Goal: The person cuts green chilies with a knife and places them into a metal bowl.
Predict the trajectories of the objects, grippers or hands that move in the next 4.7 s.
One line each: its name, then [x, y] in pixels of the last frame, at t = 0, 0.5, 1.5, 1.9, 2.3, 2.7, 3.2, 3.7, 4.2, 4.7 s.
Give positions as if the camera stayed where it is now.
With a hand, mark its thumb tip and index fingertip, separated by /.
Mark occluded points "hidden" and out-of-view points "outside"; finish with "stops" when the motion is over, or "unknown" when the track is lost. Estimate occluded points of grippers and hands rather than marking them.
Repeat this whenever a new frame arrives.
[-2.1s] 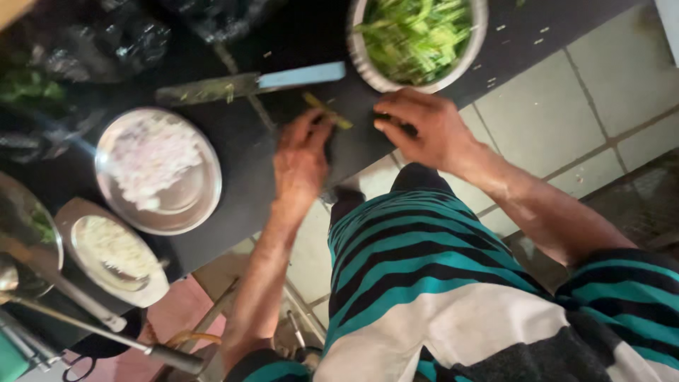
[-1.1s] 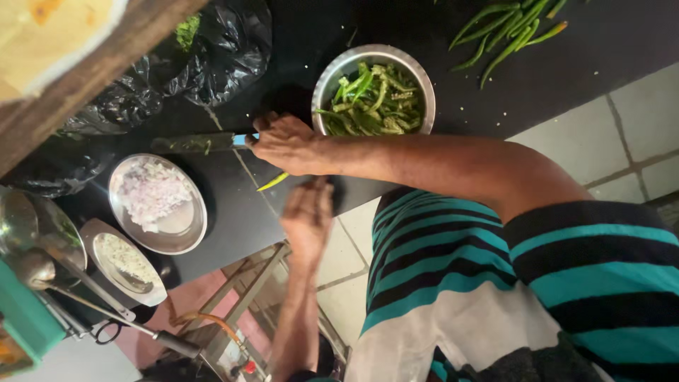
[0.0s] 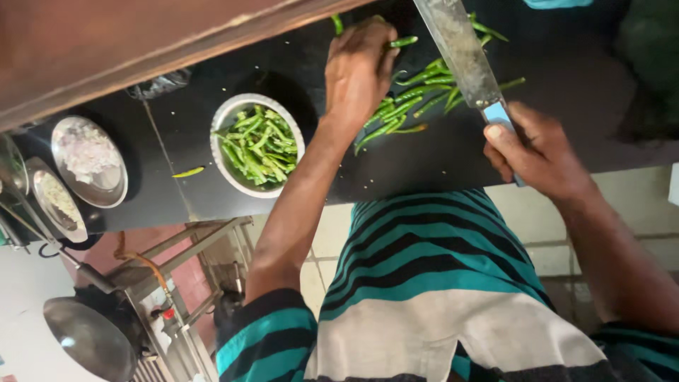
large knife with blue handle: [472, 69] [372, 75] [336, 89] [325, 93] [327, 88] [318, 97] [317, 97] [316, 92] [332, 113] [320, 111]
green chili: [401, 42] [332, 96] [346, 113] [346, 113] [338, 114] [350, 109] [344, 109] [343, 104] [320, 132] [328, 126]
left hand: [392, 57]/[391, 41] [323, 106]/[331, 93] [339, 121]/[342, 114] [337, 124]/[339, 117] [328, 131]/[330, 121] [337, 128]/[341, 130] [324, 128]/[329, 125] [321, 128]/[326, 123] [296, 132]/[294, 106] [312, 135]/[315, 126]
right hand: [489, 132]/[493, 138] [398, 118]/[404, 132] [348, 120]/[360, 133] [334, 128]/[349, 131] [338, 119]/[358, 135] [339, 125]/[361, 142] [327, 126]/[364, 151] [322, 122]/[356, 148] [348, 71]/[329, 166] [346, 84]/[325, 190]

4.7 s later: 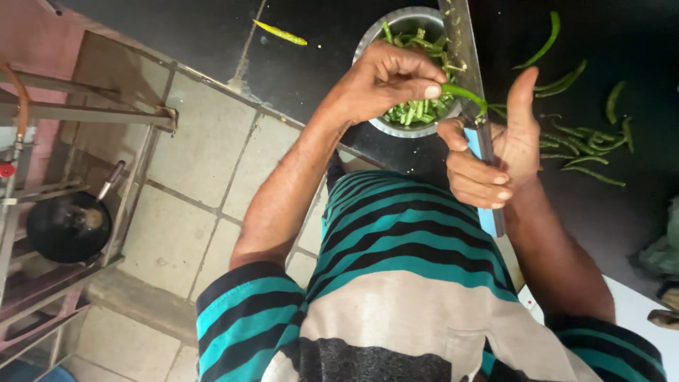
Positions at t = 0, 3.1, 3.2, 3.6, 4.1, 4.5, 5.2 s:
large knife with blue handle: [468, 74] [598, 131] [601, 132] [657, 140] [601, 111] [549, 87] [514, 71]
green chili: hidden hidden hidden hidden [580, 90] [545, 109] [523, 101]
left hand: [437, 91]/[443, 84] [531, 125]/[545, 117] [533, 125]/[547, 117] [609, 138]/[655, 118] [568, 98]/[585, 83] [534, 110]/[541, 101] [497, 109]/[494, 108]
right hand: [539, 71]/[467, 151] [590, 145]/[605, 136] unknown

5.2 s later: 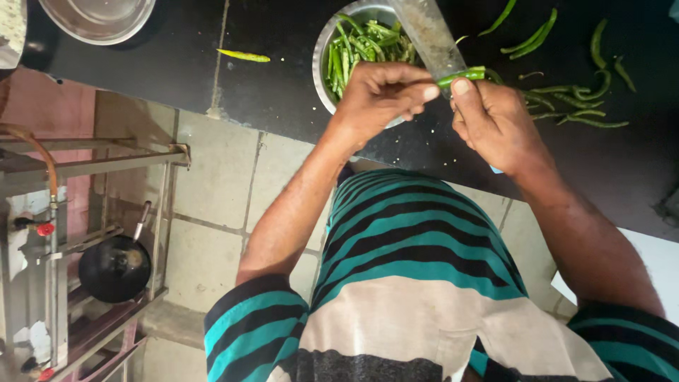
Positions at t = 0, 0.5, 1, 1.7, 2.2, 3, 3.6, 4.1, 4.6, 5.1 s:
large knife with blue handle: [438, 51] [443, 67] [467, 80] [390, 58] [366, 42] [592, 68] [512, 70] [452, 57] [418, 50] [409, 33]
green chili: [456, 77] [435, 77] [415, 72] [414, 76] [365, 96] hidden hidden hidden hidden hidden
green chili: hidden hidden hidden hidden hidden hidden [471, 46] [453, 71] [432, 80] [437, 68]
left hand: [433, 90]/[432, 89] [406, 73]/[419, 55] [397, 90]/[403, 76] [396, 107]/[398, 92] [361, 89]/[364, 77] [471, 70]/[485, 64] [459, 54]/[471, 37] [436, 70]/[440, 69] [417, 86]/[421, 81] [419, 81]/[424, 73]
right hand: [458, 86]/[455, 117] [504, 47]/[440, 128] [515, 67]/[462, 150] [404, 93]/[410, 114] [388, 85]/[398, 123] [561, 84]/[569, 81] [514, 102]/[504, 120] [464, 94]/[460, 113] [437, 87]/[441, 116] [429, 75]/[432, 103]

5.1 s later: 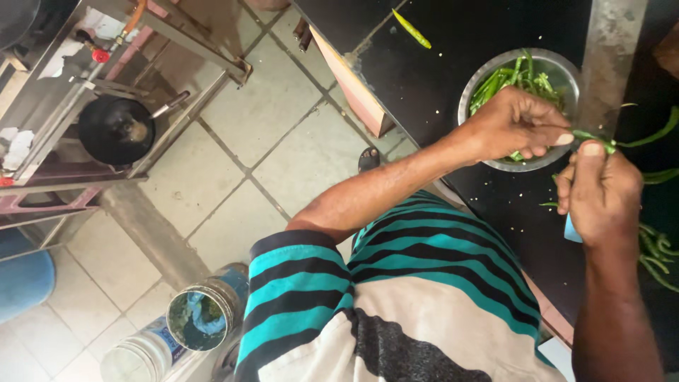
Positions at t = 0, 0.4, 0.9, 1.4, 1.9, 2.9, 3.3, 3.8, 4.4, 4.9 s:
large knife with blue handle: [602, 93] [601, 101] [581, 97] [574, 100] [575, 107] [587, 100] [586, 96] outside outside [660, 155]
green chili: [590, 137] [591, 130] [602, 134] [592, 127] [560, 146] [588, 134] hidden hidden hidden hidden
long curved green chili: [655, 135] [655, 135] [655, 135] [655, 135] [655, 135] [655, 135] [655, 135] [647, 135] [638, 136] [646, 119]
left hand: [565, 137]/[570, 134] [555, 139]/[562, 132] [559, 130]/[556, 132] [550, 131]/[543, 134] [542, 137]/[576, 119] [547, 144]/[555, 139] [533, 111]/[544, 89] [619, 110]/[626, 99] [647, 106]/[659, 109] [627, 118]/[641, 113]
right hand: [594, 140]/[567, 163] [603, 132]/[567, 164] [588, 134]/[557, 164] [575, 137]/[548, 165] [626, 140]/[550, 185] [572, 132]/[557, 166] [560, 134]/[565, 132] [635, 197]/[641, 188] [678, 232]/[668, 233] [644, 190]/[615, 198]

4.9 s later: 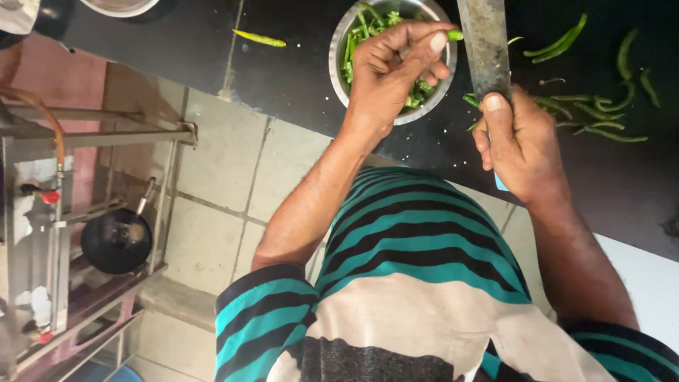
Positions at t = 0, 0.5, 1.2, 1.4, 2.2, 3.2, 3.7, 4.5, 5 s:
large knife with blue handle: [488, 58] [465, 47] [453, 39] [444, 45] [423, 46] [491, 49] [429, 42] [513, 40] [627, 108]
long curved green chili: [452, 36] [472, 72] [461, 66] [465, 76] [474, 73] [428, 43] [442, 59] hidden hidden
left hand: [438, 42]/[450, 31] [458, 72]/[464, 68] [438, 82]/[444, 73] [436, 85]/[440, 78] [432, 83]/[434, 84] [411, 61]/[416, 56] [415, 75]/[412, 71] [410, 56]/[399, 13] [474, 89]/[494, 74]
right hand: [490, 97]/[480, 113] [470, 77]/[460, 91] [460, 70]/[455, 105] [453, 79]/[451, 109] [450, 83]/[451, 114] [509, 64]/[465, 107] [432, 58]/[436, 97] [505, 47]/[496, 42] [607, 126]/[610, 115]

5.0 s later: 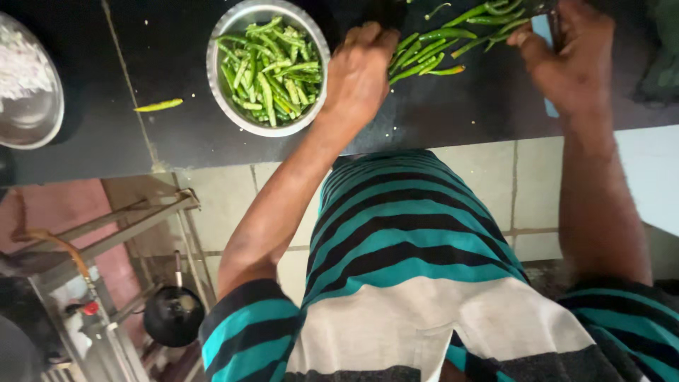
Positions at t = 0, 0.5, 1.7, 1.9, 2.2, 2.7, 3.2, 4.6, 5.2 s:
large knife with blue handle: [539, 8] [495, 15] [379, 6] [386, 16] [441, 4] outside outside outside [345, 42]
green chili: hidden [391, 3] hidden hidden hidden [442, 23] [454, 9] [475, 5] [367, 73]
left hand: [383, 58]/[394, 36] [388, 28]/outside [411, 71]/[414, 61] [407, 72]/[406, 67] [394, 61]/[399, 57] [414, 44]/[421, 38] [421, 33]/[423, 42] [451, 35]/[458, 14] [343, 103]/[345, 88]
right hand: [529, 36]/[525, 24] [484, 61]/[491, 64] [429, 87]/[427, 76] [435, 73]/[428, 81] [468, 69]/[454, 84] [489, 64]/[474, 78] [492, 64]/[470, 75] [502, 44]/[485, 43] [361, 86]/[374, 119]

